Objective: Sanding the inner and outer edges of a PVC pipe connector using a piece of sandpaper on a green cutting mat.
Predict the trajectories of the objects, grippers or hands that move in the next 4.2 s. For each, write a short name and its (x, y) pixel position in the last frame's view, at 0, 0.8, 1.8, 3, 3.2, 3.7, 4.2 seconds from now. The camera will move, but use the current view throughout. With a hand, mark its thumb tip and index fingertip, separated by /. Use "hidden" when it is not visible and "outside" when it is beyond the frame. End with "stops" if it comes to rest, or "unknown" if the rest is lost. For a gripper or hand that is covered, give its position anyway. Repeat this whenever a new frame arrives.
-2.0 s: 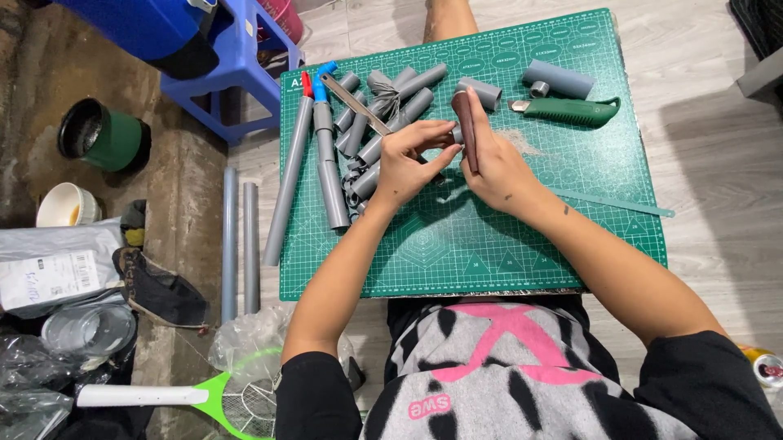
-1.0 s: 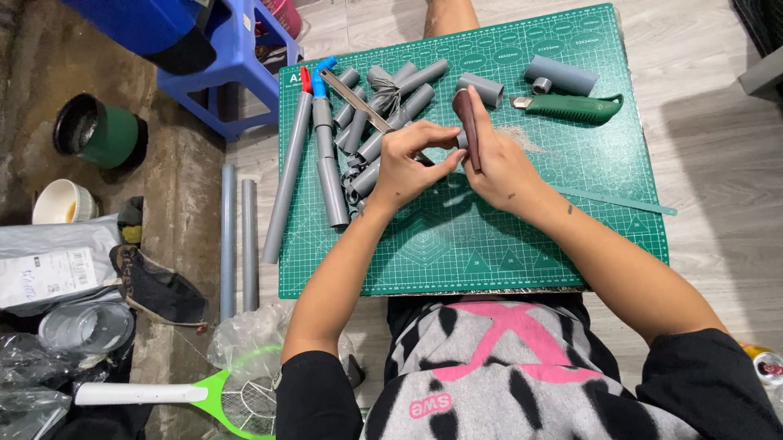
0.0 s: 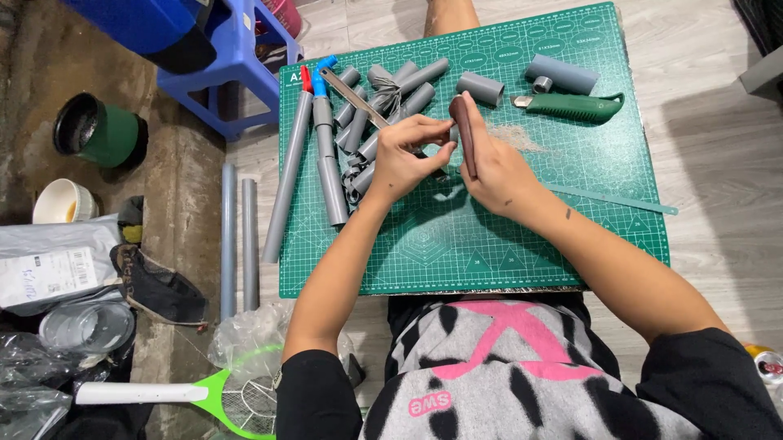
small gray PVC ring connector: (454, 132) (455, 134) (445, 115) (452, 124) (446, 120) (457, 132) (456, 127)
left hand: (452, 144)/(450, 121) (452, 146)/(450, 123) (429, 117)/(439, 102) (455, 138)/(446, 113) (450, 134)/(442, 110) (457, 147)/(451, 124) (454, 138)/(447, 116)

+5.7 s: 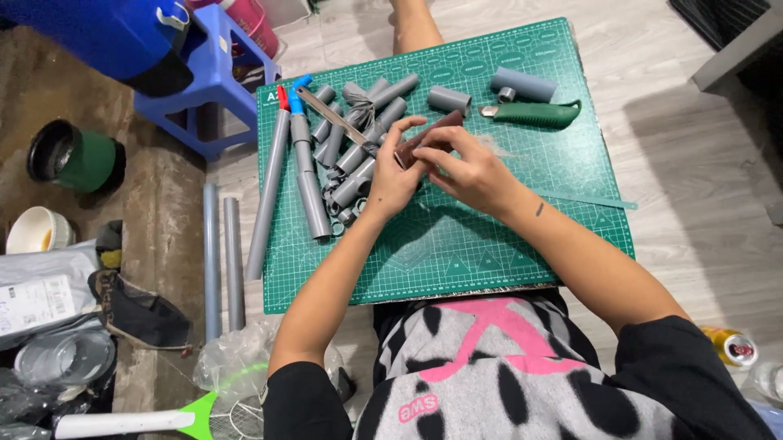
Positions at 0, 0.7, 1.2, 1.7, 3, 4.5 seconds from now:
small gray PVC ring connector: hidden (430, 157) (437, 143) (458, 116) (445, 138) (438, 133)
left hand: (434, 152)/(424, 124) (428, 162)/(435, 112) (430, 161)/(436, 113) (434, 164)/(440, 116) (422, 155)/(412, 105) (420, 165)/(419, 120)
right hand: (426, 160)/(417, 151) (432, 159)/(430, 148) (440, 146)/(439, 134) (455, 121)/(459, 108) (443, 146)/(450, 129) (440, 144)/(440, 135)

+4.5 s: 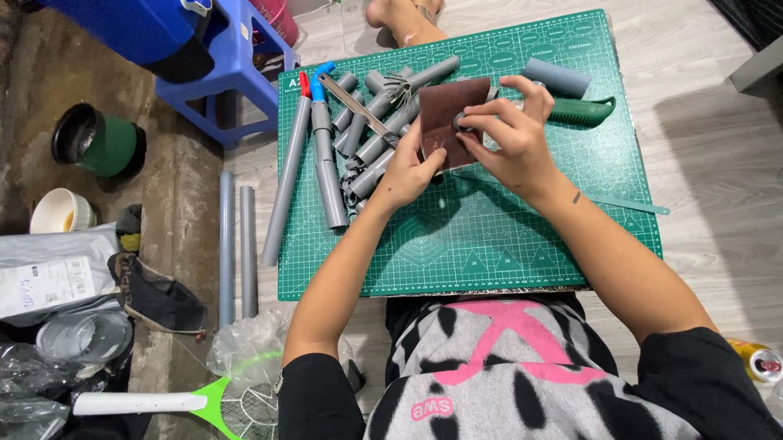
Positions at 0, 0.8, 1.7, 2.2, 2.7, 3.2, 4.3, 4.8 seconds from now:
brown folded sandpaper: (449, 120) (453, 131) (445, 146) (447, 146) (448, 143) (451, 143) (466, 130) (458, 129)
small gray PVC ring connector: (461, 122) (460, 123) (444, 133) (446, 140) (448, 138) (452, 135) (437, 119) (443, 130)
left hand: (439, 155)/(441, 108) (450, 164)/(462, 139) (447, 137)/(444, 133) (443, 137)/(446, 134) (447, 132)/(449, 121) (448, 131)/(430, 93) (441, 128)/(434, 103) (451, 134)/(435, 125)
right hand: (462, 133)/(463, 124) (456, 128)/(459, 116) (452, 137)/(461, 103) (451, 147)/(457, 109) (452, 152)/(456, 112) (455, 141)/(460, 107) (469, 134)/(471, 114) (460, 140)/(446, 106)

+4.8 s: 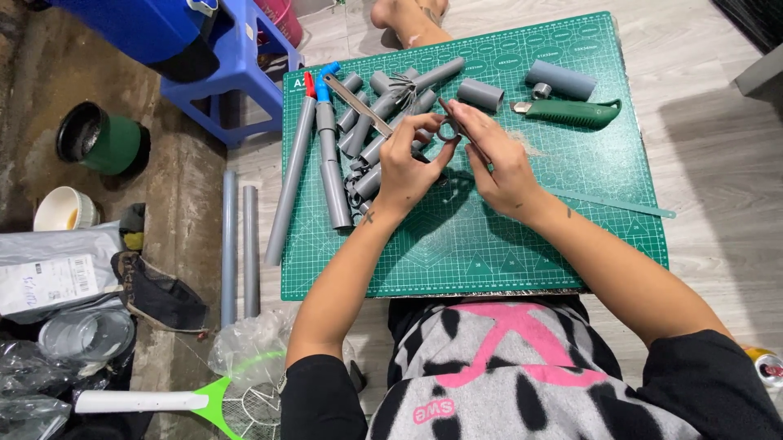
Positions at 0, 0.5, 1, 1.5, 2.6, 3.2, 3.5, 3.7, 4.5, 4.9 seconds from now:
brown folded sandpaper: (464, 130) (454, 134) (462, 125) (470, 121) (488, 120) (463, 140) (465, 137) (463, 134) (460, 137) (457, 134)
small gray PVC ring connector: (448, 130) (437, 121) (440, 128) (446, 127) (445, 127) (435, 118) (452, 133) (462, 140) (425, 113) (429, 110)
left hand: (456, 134)/(440, 125) (445, 127)/(433, 108) (448, 134)/(441, 119) (453, 136)/(442, 113) (449, 142)/(436, 119) (434, 126)/(431, 114) (459, 141)/(447, 127) (471, 148)/(454, 136) (431, 122)/(418, 117) (432, 120)/(426, 119)
right hand: (466, 140)/(452, 106) (460, 152)/(439, 115) (463, 163)/(440, 123) (472, 151)/(449, 109) (509, 119)/(552, 51) (470, 149)/(447, 128) (473, 142)/(453, 121) (478, 141)/(455, 124) (477, 143)/(457, 126) (469, 144)/(450, 122)

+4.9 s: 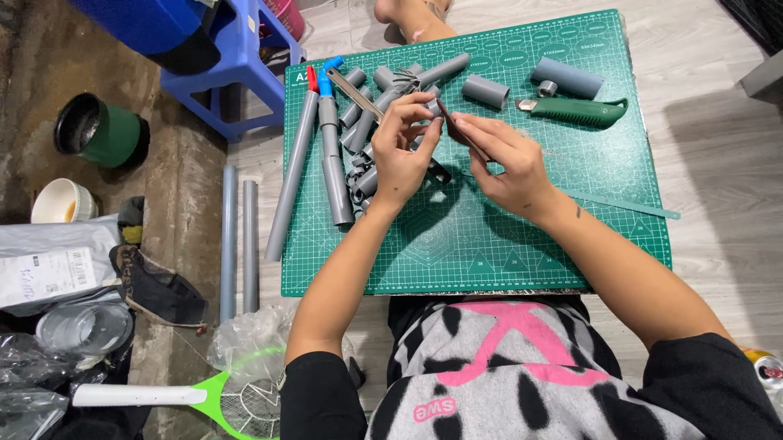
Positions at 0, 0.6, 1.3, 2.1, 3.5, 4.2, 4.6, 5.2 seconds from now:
brown folded sandpaper: (462, 132) (467, 149) (466, 123) (463, 125) (463, 124) (469, 114) (474, 111) (464, 132)
small gray PVC ring connector: (434, 108) (441, 112) (450, 123) (450, 122) (456, 132) (463, 134) (455, 123) (449, 117)
left hand: (437, 118)/(431, 116) (445, 124)/(435, 100) (452, 133)/(443, 109) (456, 135)/(443, 111) (460, 142)/(453, 120) (460, 145)/(457, 123) (451, 142)/(447, 112) (447, 126)/(445, 106)
right hand: (474, 142)/(456, 120) (462, 165)/(448, 131) (473, 141)/(451, 115) (477, 141)/(453, 112) (476, 138)/(457, 107) (477, 128)/(461, 98) (488, 138)/(472, 93) (466, 139)/(453, 105)

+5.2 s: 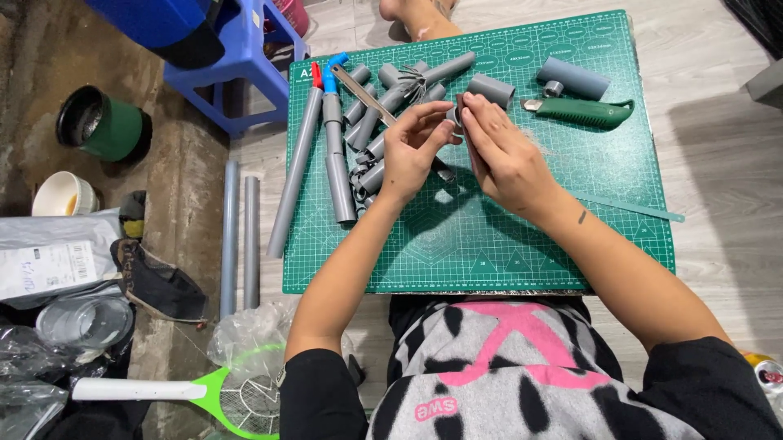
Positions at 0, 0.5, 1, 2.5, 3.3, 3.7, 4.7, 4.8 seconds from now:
brown folded sandpaper: (469, 132) (473, 133) (475, 133) (473, 139) (482, 145) (484, 150) (482, 126) (480, 122)
small gray PVC ring connector: (453, 116) (460, 122) (459, 119) (456, 120) (465, 131) (465, 137) (470, 137) (475, 133)
left hand: (451, 126)/(449, 105) (456, 132)/(455, 108) (460, 133)/(453, 107) (459, 132)/(449, 110) (472, 138)/(460, 118) (472, 144)/(456, 103) (470, 151)/(449, 130) (469, 152)/(460, 115)
right hand: (470, 138)/(458, 104) (474, 140)/(462, 102) (474, 139)/(462, 102) (477, 142)/(460, 106) (484, 145)/(478, 106) (477, 142)/(487, 96) (471, 141)/(470, 132) (476, 137)/(475, 128)

